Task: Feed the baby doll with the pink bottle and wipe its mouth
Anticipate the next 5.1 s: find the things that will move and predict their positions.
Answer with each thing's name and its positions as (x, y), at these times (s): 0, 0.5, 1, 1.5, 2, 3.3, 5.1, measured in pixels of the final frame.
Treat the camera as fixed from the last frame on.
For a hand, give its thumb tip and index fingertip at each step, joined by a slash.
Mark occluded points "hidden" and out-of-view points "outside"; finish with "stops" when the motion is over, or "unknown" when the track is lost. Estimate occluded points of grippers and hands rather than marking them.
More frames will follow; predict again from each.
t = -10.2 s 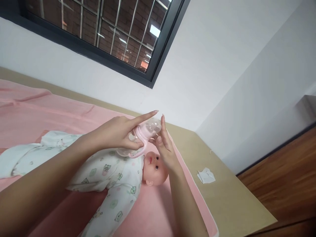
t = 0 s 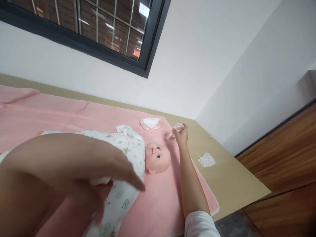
pink baby bottle with handles: (171, 135) (155, 122) (139, 127) (131, 130) (130, 132) (122, 122) (96, 117)
clear bottle cap: (179, 128) (171, 115) (156, 122) (150, 127) (148, 131) (169, 118) (168, 140)
right hand: (175, 128)/(184, 123) (164, 120)/(173, 105) (142, 134)/(155, 108) (142, 134)/(145, 116) (139, 138)/(142, 120) (164, 121)/(169, 108) (165, 137)/(170, 132)

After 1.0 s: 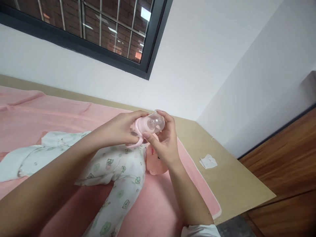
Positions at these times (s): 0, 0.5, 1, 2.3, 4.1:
pink baby bottle with handles: (140, 128) (132, 130) (131, 132) (124, 123) (98, 118)
clear bottle cap: (156, 122) (150, 128) (149, 131) (170, 119) (169, 141)
left hand: (138, 136)/(152, 118) (129, 136)/(141, 131) (123, 139)/(140, 132) (118, 131)/(123, 125) (104, 120)/(96, 115)
right hand: (143, 134)/(155, 108) (142, 134)/(146, 117) (140, 138)/(143, 121) (165, 122)/(170, 109) (166, 138)/(171, 133)

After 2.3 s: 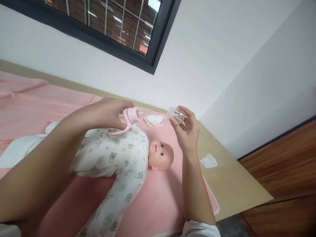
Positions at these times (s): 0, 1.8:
pink baby bottle with handles: (128, 117) (102, 111)
clear bottle cap: (176, 116) (171, 139)
left hand: (122, 125)/(128, 119) (108, 113)/(100, 108)
right hand: (171, 119)/(177, 106) (168, 135)/(174, 131)

